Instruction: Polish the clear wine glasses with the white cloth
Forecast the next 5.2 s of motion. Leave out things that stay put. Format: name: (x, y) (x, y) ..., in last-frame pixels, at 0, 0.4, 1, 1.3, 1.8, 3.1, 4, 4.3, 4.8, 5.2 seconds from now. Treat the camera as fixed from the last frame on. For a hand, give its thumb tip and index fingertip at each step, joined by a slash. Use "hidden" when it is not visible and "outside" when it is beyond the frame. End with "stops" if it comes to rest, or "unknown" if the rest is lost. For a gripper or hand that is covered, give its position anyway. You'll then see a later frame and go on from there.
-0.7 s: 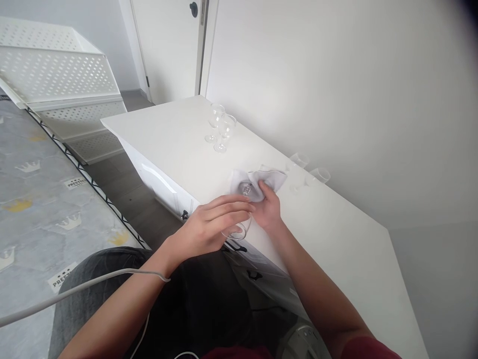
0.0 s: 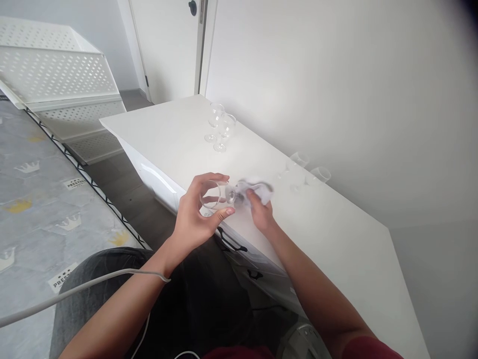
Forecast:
white cloth: (254, 190) (243, 202) (227, 213) (227, 213) (255, 193) (246, 196) (241, 193) (248, 194) (219, 229) (197, 229)
clear wine glass: (220, 197) (214, 197) (221, 192) (234, 187) (281, 175) (287, 175) stops
clear wine glass: (225, 131) (225, 131) (225, 131) (225, 131) (225, 131) (225, 131) (225, 131) (228, 144) (169, 199) (140, 230)
left hand: (238, 212)/(227, 180) (236, 208)/(222, 177) (237, 207)/(215, 185) (234, 204)/(226, 180) (216, 188)/(210, 179) (220, 172)/(215, 167) (232, 142)/(224, 138) (236, 149)/(230, 149) (175, 216)/(169, 194) (152, 243)/(130, 218)
right hand: (247, 191)/(241, 186) (245, 208)/(234, 196) (232, 215)/(216, 207) (231, 212)/(217, 202) (259, 201)/(260, 185) (252, 184)/(244, 187) (254, 176)/(244, 179) (267, 177)/(250, 181) (229, 199)/(215, 205) (231, 191)/(207, 186)

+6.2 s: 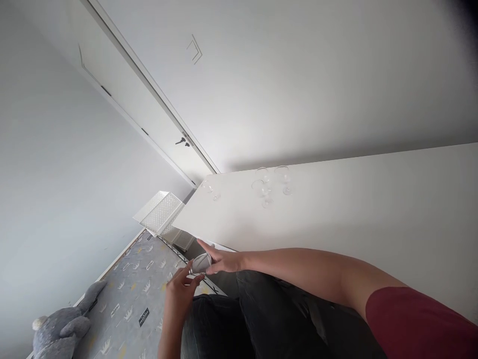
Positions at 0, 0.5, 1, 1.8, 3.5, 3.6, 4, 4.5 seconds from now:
white cloth: (210, 259) (208, 261) (209, 268) (204, 264) (219, 262) (219, 262) (218, 263) (211, 250)
clear wine glass: (199, 265) (201, 263) (203, 275) (185, 272) (204, 265) (204, 261) (213, 259) (211, 232)
left hand: (202, 273)/(196, 262) (196, 272)/(196, 267) (208, 288)/(206, 308) (194, 282)/(198, 297) (205, 272)/(211, 293) (208, 269)/(212, 289) (219, 273)/(217, 292) (207, 250)/(201, 246)
right hand: (206, 275)/(195, 247) (204, 263)/(197, 252) (202, 263)/(191, 263) (214, 252)/(211, 242) (203, 243)/(200, 255) (201, 251)/(199, 249) (207, 237)/(208, 241) (207, 234)/(209, 240)

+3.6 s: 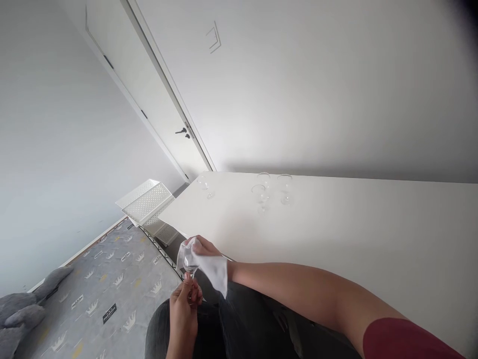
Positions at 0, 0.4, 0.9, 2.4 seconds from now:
white cloth: (207, 265) (204, 266) (199, 251) hidden
clear wine glass: (190, 262) (200, 260) (202, 231) (176, 225)
left hand: (193, 272)/(194, 294) (204, 276)/(199, 297) (194, 250)/(188, 245) (185, 215)/(178, 216)
right hand: (189, 251)/(187, 248) (197, 236)/(196, 240) (198, 233)/(198, 239) unknown

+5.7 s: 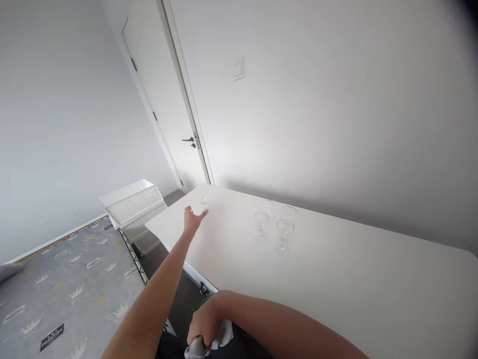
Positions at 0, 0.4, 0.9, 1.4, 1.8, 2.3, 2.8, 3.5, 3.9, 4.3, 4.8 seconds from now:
white cloth: (205, 344) (225, 326) (186, 326) (202, 284) (212, 259) (208, 263) (205, 263) (210, 263) (213, 262) (206, 256) (211, 250)
clear wine glass: (202, 200) (202, 200) (200, 205) (193, 219) (190, 243) (188, 232) (178, 232) (167, 247) (192, 255) (200, 248) (206, 247)
left hand: (207, 209)/(192, 206) (215, 206)/(202, 200) (207, 211)/(208, 212) (201, 223)/(203, 230) (205, 244)/(208, 248) (195, 238)/(196, 243) (183, 238)/(185, 241) (174, 248)/(182, 253) (187, 257)/(196, 277) (200, 262)/(199, 266) (200, 250)/(204, 251)
right hand: (207, 351)/(202, 346) (201, 347)/(197, 340) (186, 352)/(183, 331) unknown

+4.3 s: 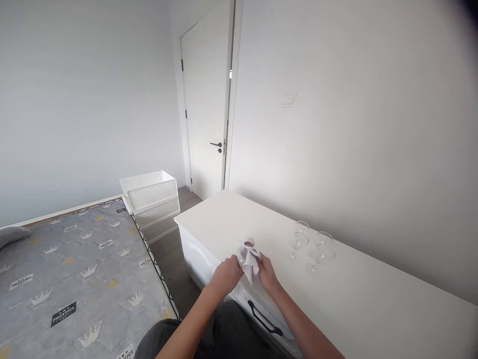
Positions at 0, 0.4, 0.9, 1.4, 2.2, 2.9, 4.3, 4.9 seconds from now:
white cloth: (250, 261) (256, 256) (259, 251) (252, 250) (253, 237) (256, 245) (245, 262) (246, 258)
clear wine glass: (247, 252) (253, 254) (254, 251) (249, 249) (249, 237) (255, 248) (245, 245) (244, 245)
left hand: (244, 266)/(240, 269) (239, 254)/(243, 256) (244, 252)/(248, 252) (240, 252)/(241, 255) (246, 243)/(245, 255) (249, 256)/(246, 267) (245, 247)/(244, 233) (246, 251)/(241, 232)
right hand: (253, 256)/(247, 250) (256, 251)/(261, 238) (262, 245)/(265, 238) (259, 239)/(256, 235) (265, 234)/(253, 227) (263, 239)/(256, 233) (249, 254)/(243, 253) (249, 253)/(243, 255)

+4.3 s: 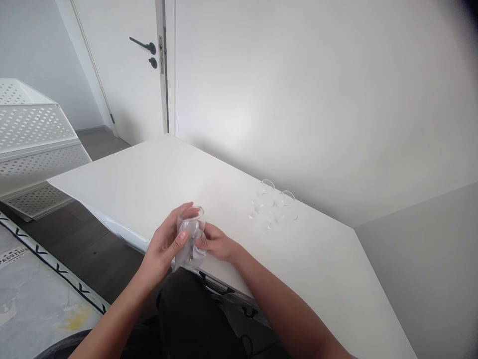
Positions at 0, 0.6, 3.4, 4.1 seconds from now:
white cloth: (191, 249) (192, 242) (225, 313) (225, 312)
clear wine glass: (190, 225) (188, 228) (264, 220) (266, 225)
left hand: (191, 230)/(190, 205) (193, 237)/(183, 206) (264, 233)/(260, 207) (268, 243)/(256, 200)
right hand: (197, 239)/(187, 234) (197, 238)/(189, 236) (207, 333)/(207, 332) (202, 335)/(198, 331)

